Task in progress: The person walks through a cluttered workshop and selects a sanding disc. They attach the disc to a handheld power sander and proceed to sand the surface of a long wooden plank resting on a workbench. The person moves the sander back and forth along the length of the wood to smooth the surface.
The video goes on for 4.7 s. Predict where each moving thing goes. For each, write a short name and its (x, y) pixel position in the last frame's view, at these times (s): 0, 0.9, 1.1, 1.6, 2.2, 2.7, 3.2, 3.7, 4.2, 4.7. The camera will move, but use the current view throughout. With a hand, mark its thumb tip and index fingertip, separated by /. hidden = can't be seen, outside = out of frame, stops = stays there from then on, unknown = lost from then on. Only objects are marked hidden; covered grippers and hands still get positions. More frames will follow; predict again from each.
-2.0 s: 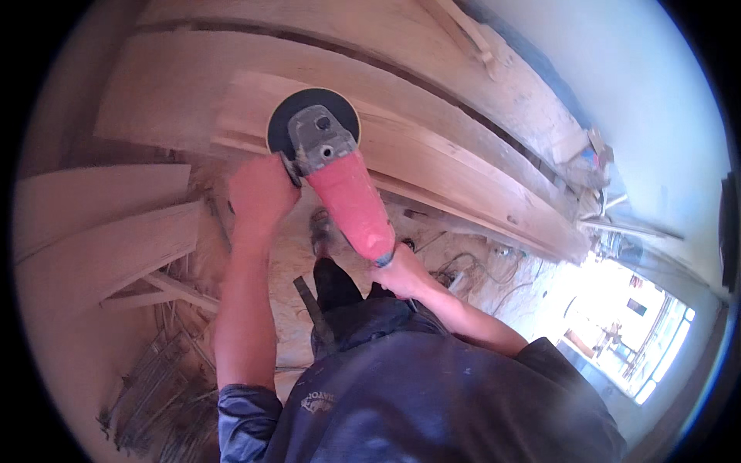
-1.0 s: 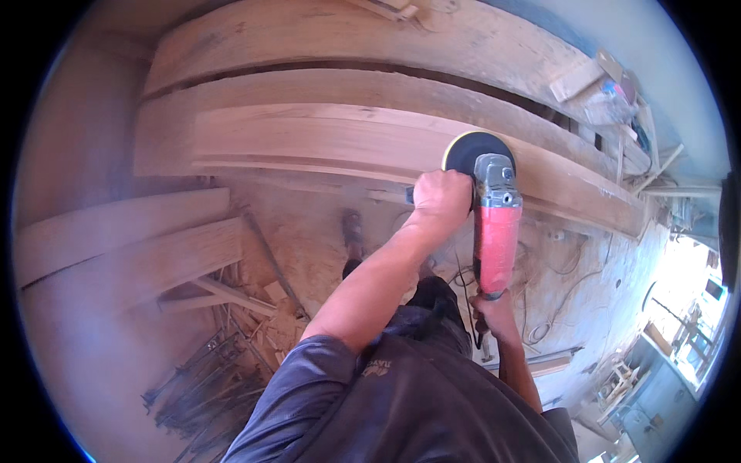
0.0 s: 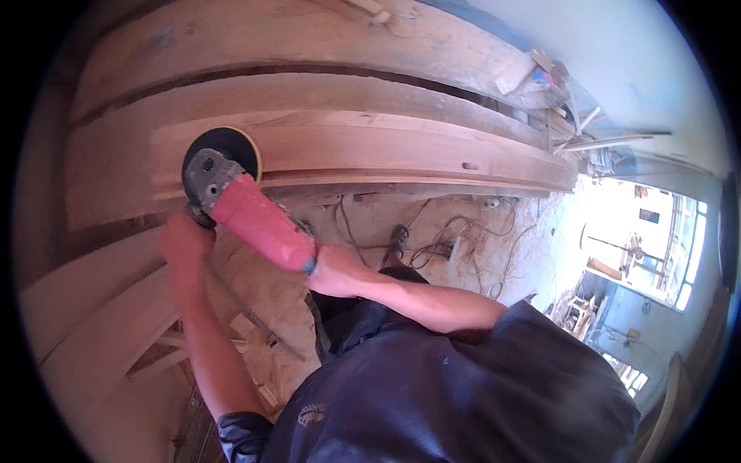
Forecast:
red and grey power sander: (244, 208) (536, 201) (524, 190) (351, 153) (411, 152) (537, 190) (507, 176) (332, 151) (440, 166) (434, 157)
left hand: (203, 226)/(196, 221) (522, 180)/(517, 180) (507, 172)/(502, 171) (313, 164)/(298, 163) (372, 153)/(362, 149) (521, 173)/(517, 171) (485, 161)/(481, 159) (300, 157)/(286, 156) (396, 158)/(391, 156) (392, 147)/(390, 145)
right hand: (316, 274)/(313, 262) (521, 254)/(523, 255) (512, 249)/(515, 249) (408, 228)/(405, 222) (455, 222)/(448, 219) (526, 245)/(527, 245) (502, 244)/(502, 242) (393, 228)/(387, 213) (446, 247)/(449, 244) (435, 245)/(439, 240)

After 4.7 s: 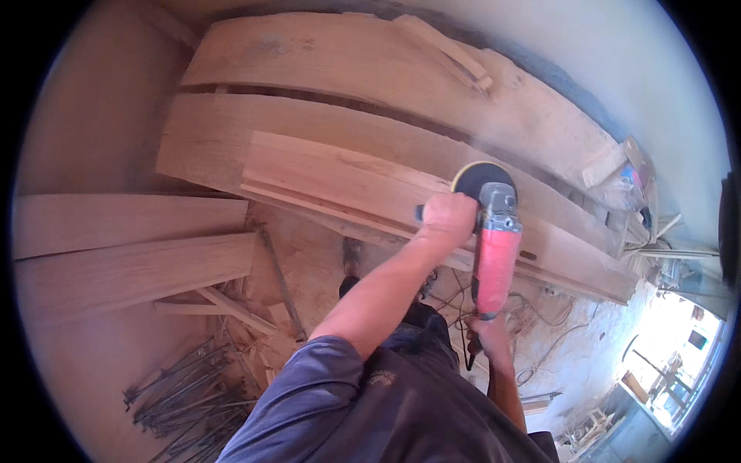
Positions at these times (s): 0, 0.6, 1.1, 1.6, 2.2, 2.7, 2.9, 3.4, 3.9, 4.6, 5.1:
red and grey power sander: (498, 240) (303, 170) (285, 187) (234, 192) (586, 301) (554, 283) (427, 239) (564, 272) (621, 303) (629, 299) (471, 230)
left hand: (462, 219)/(462, 217) (264, 179)/(264, 175) (255, 192)/(253, 185) (190, 186)/(190, 174) (552, 226)/(538, 205) (521, 234)/(510, 217) (348, 221)/(336, 194) (531, 256)/(517, 236) (614, 288)/(610, 271) (626, 274)/(622, 266) (412, 233)/(397, 211)
right hand: (470, 320)/(475, 317) (334, 257)/(345, 259) (323, 269)/(335, 261) (268, 342)/(281, 326) (470, 428)/(477, 422) (478, 422)/(485, 401) (438, 404)/(446, 371) (548, 390)/(546, 355) (601, 388)/(596, 366) (584, 386)/(582, 385) (500, 370)/(502, 343)

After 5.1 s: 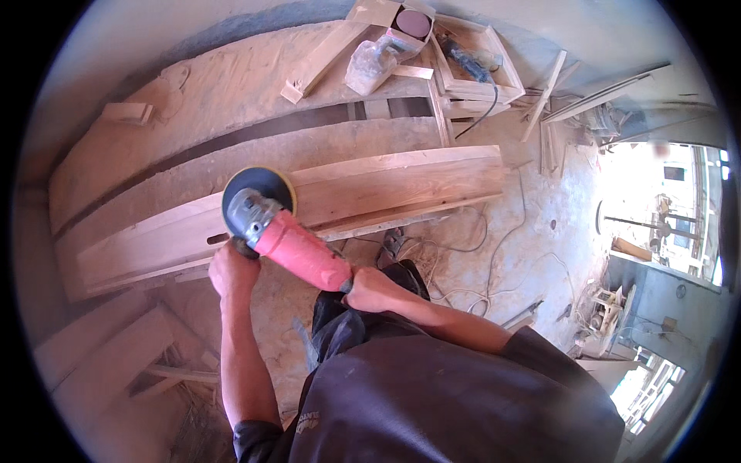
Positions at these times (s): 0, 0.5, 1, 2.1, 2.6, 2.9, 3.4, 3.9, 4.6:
red and grey power sander: (281, 236) (369, 230) (472, 211) (465, 204) (503, 202) (484, 193) (330, 217) (315, 228) (442, 207)
left hand: (253, 253)/(245, 247) (333, 235)/(322, 232) (447, 198)/(441, 193) (435, 196)/(427, 189) (474, 189)/(469, 187) (451, 181)/(447, 178) (289, 224)/(282, 219) (284, 241)/(274, 234) (411, 204)/(401, 199)
right hand: (349, 297)/(351, 280) (407, 300)/(404, 280) (478, 280)/(478, 276) (478, 271)/(474, 262) (494, 271)/(499, 276) (480, 266)/(487, 268) (376, 288)/(376, 274) (372, 292)/(373, 277) (466, 276)/(461, 264)

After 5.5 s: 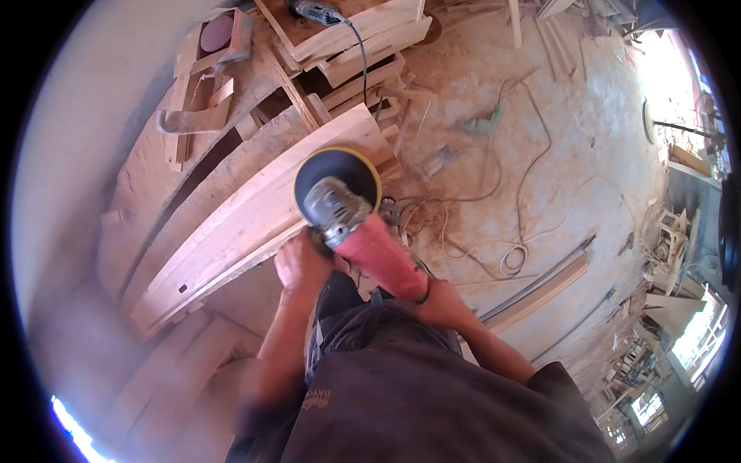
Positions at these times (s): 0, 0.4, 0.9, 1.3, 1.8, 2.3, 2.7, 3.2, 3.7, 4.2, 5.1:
red and grey power sander: (361, 236) (424, 202) (397, 211) (286, 261) (209, 301) (347, 248) (453, 194) (278, 230) (194, 308) (219, 273) (235, 263)
left hand: (329, 248)/(317, 233) (365, 199)/(363, 195) (340, 223)/(338, 218) (255, 277)/(250, 275) (203, 316)/(202, 316) (310, 264)/(302, 260) (400, 195)/(402, 192) (241, 250)/(242, 247) (192, 322)/(191, 323) (204, 289)/(200, 288) (216, 276)/(209, 271)
right hand: (410, 302)/(416, 287) (443, 288)/(450, 281) (432, 292)/(443, 293) (335, 315)/(333, 297) (258, 325)/(260, 308) (397, 308)/(404, 292) (462, 282)/(469, 275) (339, 296)/(346, 293) (232, 330)/(236, 317) (262, 324)/(269, 311) (273, 314)/(275, 293)

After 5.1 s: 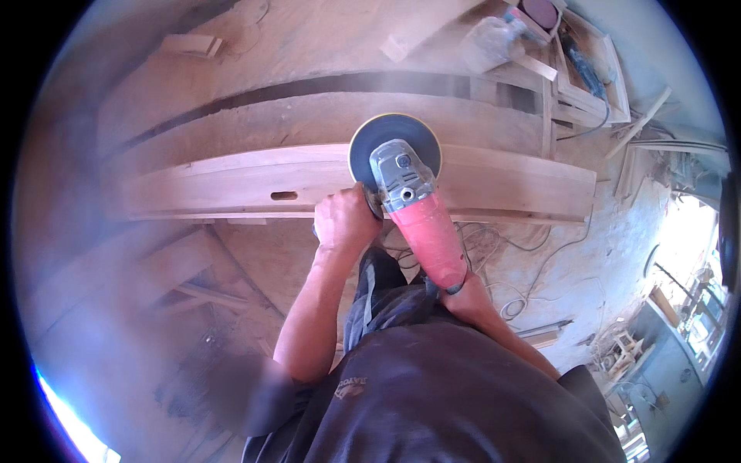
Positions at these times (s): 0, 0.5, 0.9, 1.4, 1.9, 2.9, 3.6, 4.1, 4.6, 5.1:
red and grey power sander: (417, 213) (494, 219) (547, 228) (594, 247) (586, 233) (482, 210) (244, 182) (176, 177) (174, 205) (259, 219)
left hand: (371, 212)/(361, 199) (462, 204)/(455, 194) (525, 205)/(521, 196) (582, 223)/(580, 219) (575, 204)/(572, 202) (438, 184)/(437, 180) (215, 198)/(214, 192) (163, 196)/(164, 194) (160, 223)/(162, 220) (232, 215)/(236, 211)
right hand: (440, 289)/(442, 266) (492, 295)/(494, 277) (518, 299)/(520, 300) (552, 302)/(555, 301) (543, 291)/(545, 291) (446, 293)/(455, 287) (284, 256)/(295, 253) (209, 229)/(219, 220) (209, 258)/(215, 253) (285, 294)/(288, 291)

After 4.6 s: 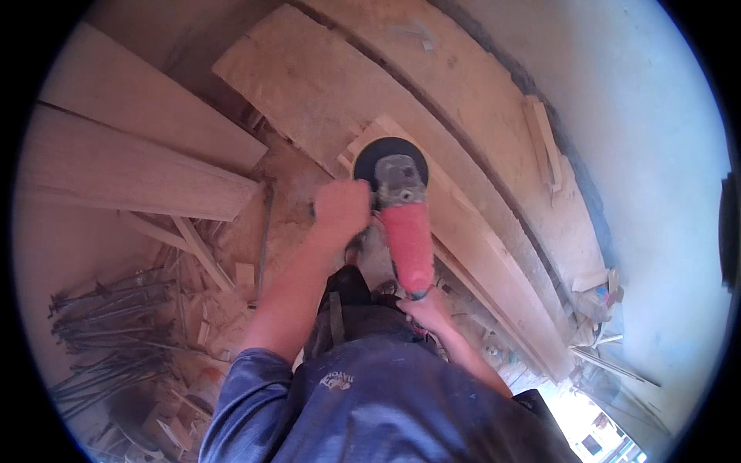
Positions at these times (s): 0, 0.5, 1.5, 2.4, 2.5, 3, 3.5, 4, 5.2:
red and grey power sander: (404, 216) (488, 320) (404, 237) (502, 369) (496, 358) (495, 321) (522, 364) (513, 353) (439, 328)
left hand: (358, 206)/(356, 201) (470, 299)/(469, 296) (379, 217)/(376, 205) (500, 349)/(502, 342) (497, 342)/(498, 335) (487, 303)/(486, 297) (527, 347)/(528, 341) (512, 360)/(509, 350) (420, 354)/(412, 351)
right hand: (398, 305)/(409, 305) (442, 371)/(447, 371) (379, 314)/(385, 305) (453, 399)/(452, 403) (450, 394)/(449, 398) (466, 369)/(468, 356) (490, 395)/(486, 388) (526, 364)/(546, 355) (511, 319)/(531, 300)

